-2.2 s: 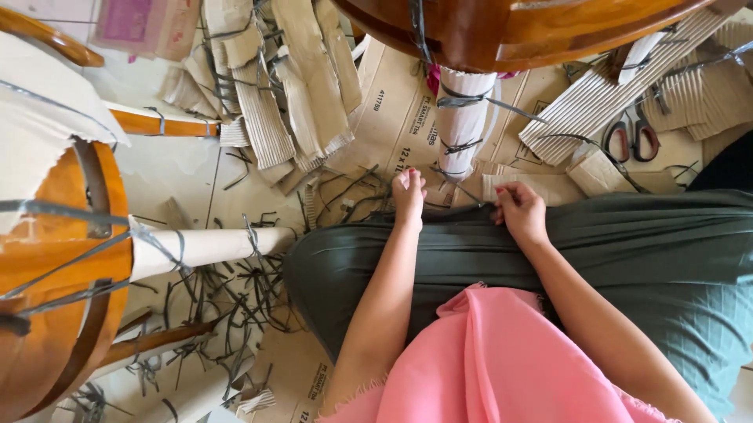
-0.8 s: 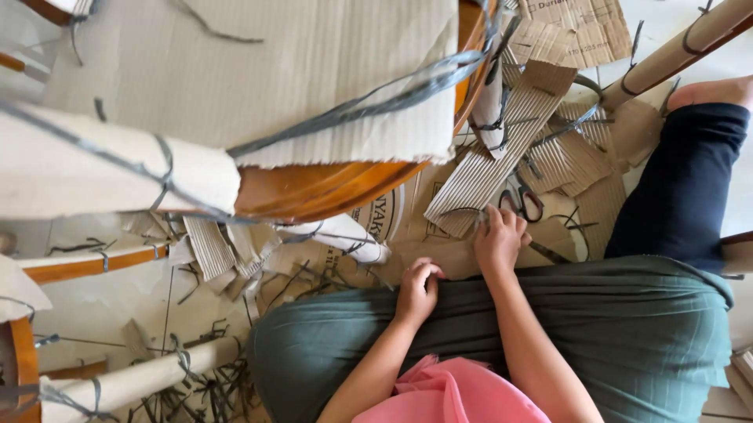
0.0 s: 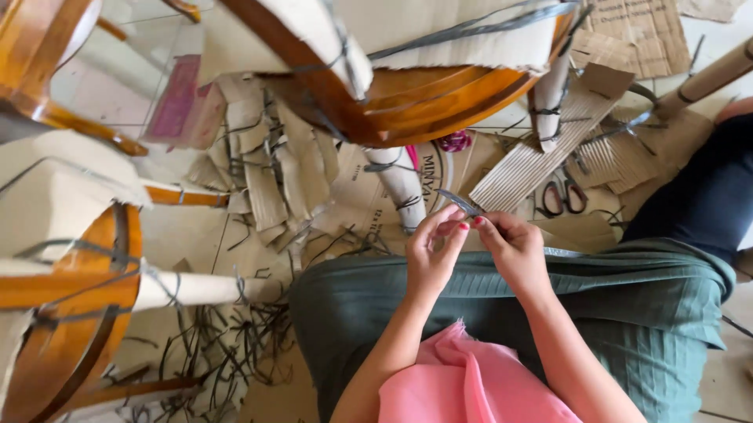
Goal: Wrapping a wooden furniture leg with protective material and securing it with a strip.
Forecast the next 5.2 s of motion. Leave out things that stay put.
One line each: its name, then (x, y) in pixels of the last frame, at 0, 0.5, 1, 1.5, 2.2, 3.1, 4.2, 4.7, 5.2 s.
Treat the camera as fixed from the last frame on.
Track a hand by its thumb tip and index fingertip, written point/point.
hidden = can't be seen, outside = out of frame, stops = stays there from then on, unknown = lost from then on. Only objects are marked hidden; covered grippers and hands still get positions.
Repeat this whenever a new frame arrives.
black-handled scissors: (561, 186) (561, 186) (561, 186) (561, 186) (555, 218) (516, 257) (512, 259) (484, 243) (478, 243)
long gray plastic strip: (464, 206) (444, 249) (456, 267) (495, 263) (500, 266) (439, 257) (456, 230) (420, 252) (451, 257)
left hand: (467, 225)/(457, 205) (400, 233)/(403, 234) (474, 277)/(470, 270) (509, 270)/(507, 271) (516, 272)/(516, 275) (442, 247)/(442, 264) (404, 241)/(408, 247) (381, 243)/(411, 226) (456, 259)/(455, 259)
right hand: (480, 219)/(473, 227) (469, 249)/(466, 246) (524, 224)/(527, 225) (550, 204)/(567, 193) (548, 233)/(572, 258) (500, 301)/(522, 304) (486, 260)/(498, 252) (473, 258)/(478, 254) (484, 261)/(489, 245)

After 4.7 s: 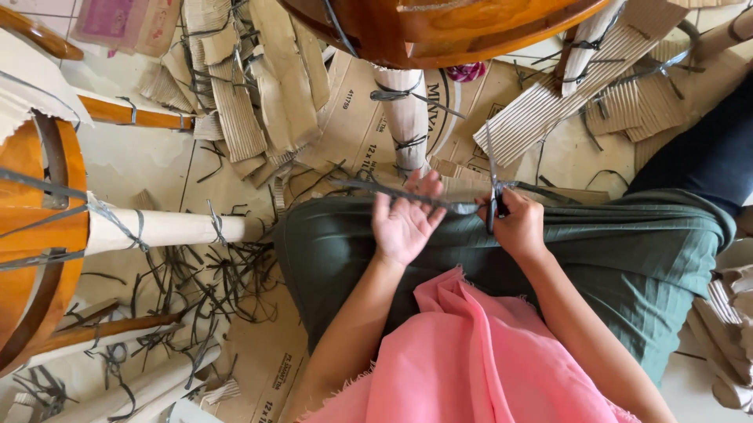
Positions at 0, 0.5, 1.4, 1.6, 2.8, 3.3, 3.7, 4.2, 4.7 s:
black-handled scissors: (494, 192) (483, 190) (501, 203) (482, 275) (467, 237) (466, 238) (466, 240) (466, 239) (480, 238)
long gray plastic strip: (424, 199) (455, 204) (457, 196) (463, 192) (458, 197) (457, 196) (460, 200) (462, 202) (494, 203)
left hand: (381, 186)/(417, 169) (463, 207)/(461, 207) (448, 193)/(437, 194) (446, 188)/(434, 190) (436, 192)/(421, 207) (433, 189)/(419, 195) (456, 194)/(456, 190) stops
right hand: (480, 207)/(487, 203) (488, 210)/(495, 194) (477, 234)/(488, 222) (496, 317)/(486, 315) (471, 249)/(450, 269) (464, 251)/(456, 280) (466, 255)/(457, 278) (464, 252)/(464, 287) (474, 253)/(470, 271)

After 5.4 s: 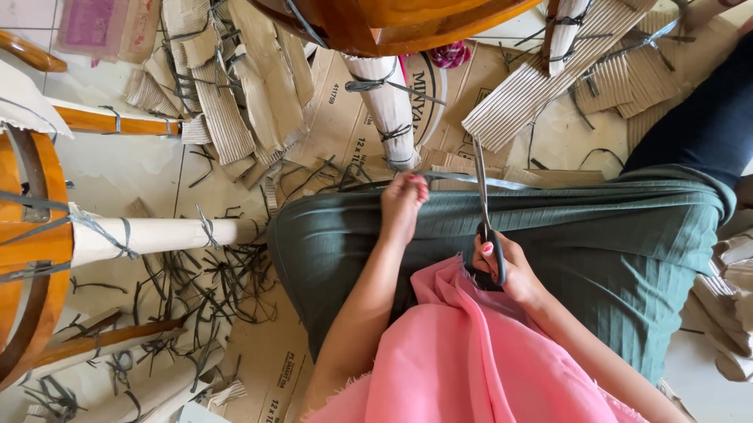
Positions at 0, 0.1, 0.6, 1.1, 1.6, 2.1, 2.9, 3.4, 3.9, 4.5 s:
black-handled scissors: (486, 223) (485, 223) (460, 238) (477, 226) (483, 236) (489, 238) (480, 224) (477, 222) stops
long gray plastic strip: (453, 177) (443, 173) (420, 177) (465, 163) (465, 156) (434, 170) (422, 179) (432, 173) (445, 182) (445, 182)
left hand: (415, 181)/(420, 173) (384, 169)/(387, 167) (351, 170)/(363, 178) (437, 184)/(425, 161) (468, 151)/(470, 145) (411, 160)/(429, 153) (381, 171)/(396, 161) (431, 169)/(430, 161) (459, 183)/(455, 178) (456, 183)/(453, 177)
right hand: (480, 240)/(478, 261) (479, 240)/(477, 261) (475, 239)/(458, 273) (475, 237)/(467, 263) (473, 250)/(476, 282) (497, 240)/(477, 268) (482, 231)/(467, 259) (473, 231)/(467, 262) (474, 232)/(461, 255) (476, 229)/(464, 256)

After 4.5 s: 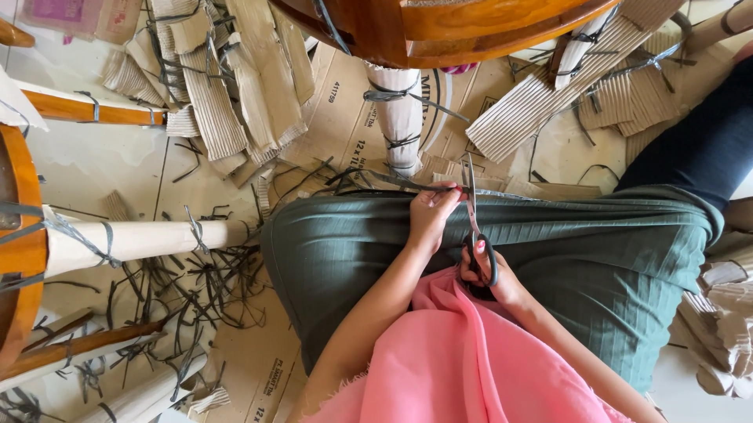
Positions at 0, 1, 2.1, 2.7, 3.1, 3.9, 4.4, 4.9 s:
black-handled scissors: (474, 228) (497, 227) (479, 187) (509, 189) (441, 216) (474, 254) (478, 253) (462, 231)
long gray plastic strip: (447, 189) (505, 190) (436, 191) (450, 194) (462, 212) (430, 192) stops
left hand: (459, 190)/(455, 184) (468, 195)/(462, 173) (410, 184)/(412, 187) (389, 208)/(402, 188) (447, 205)/(467, 188) (424, 184)/(444, 176) (409, 183)/(429, 172) (403, 183)/(423, 173)
right hand: (477, 239)/(463, 265) (492, 240)/(485, 270) (486, 211)/(498, 206) (489, 197)/(489, 190) (449, 228)/(456, 233) (471, 279)/(467, 282) (489, 254)/(462, 292) (464, 238)/(441, 262)

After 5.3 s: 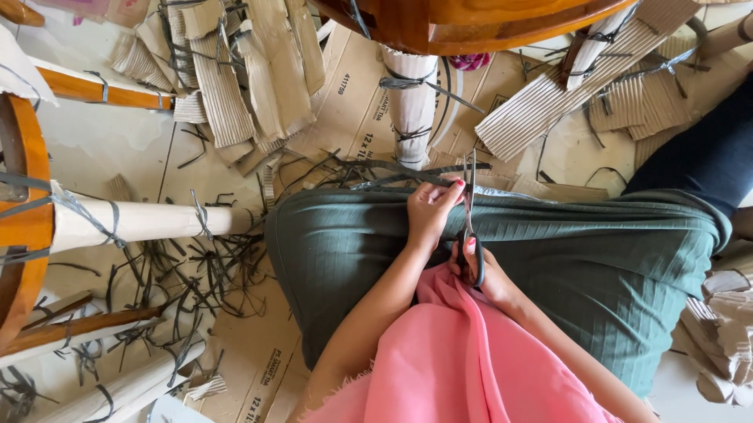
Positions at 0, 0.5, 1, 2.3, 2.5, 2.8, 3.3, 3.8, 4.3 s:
black-handled scissors: (468, 226) (466, 230) (463, 234) (467, 232) (467, 232) (467, 229) (483, 185) (419, 218) (486, 194)
long gray plastic strip: (447, 183) (454, 193) (460, 192) (455, 194) (455, 193) (515, 193) (498, 188) (499, 209) (427, 192)
left hand: (462, 186)/(457, 177) (450, 183)/(453, 185) (449, 185)/(451, 188) (456, 189)/(465, 189) (456, 189)/(466, 189) (442, 181)/(447, 178) (457, 199)/(453, 184) (448, 218)/(460, 218) (449, 186)/(457, 185)
right hand: (463, 235)/(447, 260) (462, 241)/(449, 265) (458, 245)/(448, 268) (466, 244)/(454, 266) (464, 243)/(458, 272) (461, 246)/(461, 269) (495, 212)/(508, 205) (455, 219)/(464, 218) (499, 220)/(508, 212)

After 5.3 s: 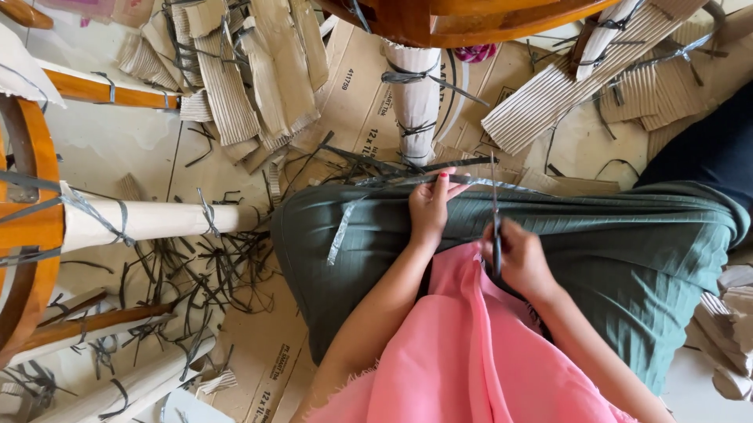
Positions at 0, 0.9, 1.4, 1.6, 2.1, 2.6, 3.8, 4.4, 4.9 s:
black-handled scissors: (495, 221) (472, 223) (473, 225) (472, 223) (474, 219) (475, 219) (529, 149) (534, 143) (534, 143)
long gray plastic strip: (424, 179) (409, 179) (408, 180) (408, 180) (408, 183) (406, 183) (403, 186) (453, 183) (458, 183)
left hand: (443, 175)/(456, 173) (428, 175)/(438, 168) (459, 180)/(454, 179) (459, 180)/(454, 182) (458, 179)/(451, 185) (456, 178)/(449, 183) (484, 203)/(483, 205) (469, 190)/(472, 202) (470, 195)/(472, 200)
right hand: (473, 242)/(486, 244) (467, 229)/(448, 255) (471, 233)/(449, 259) (470, 231)/(449, 254) (469, 227)/(451, 245) (470, 230)/(457, 252) (525, 175)/(541, 158) (481, 200)/(479, 189) (488, 197)/(484, 195)

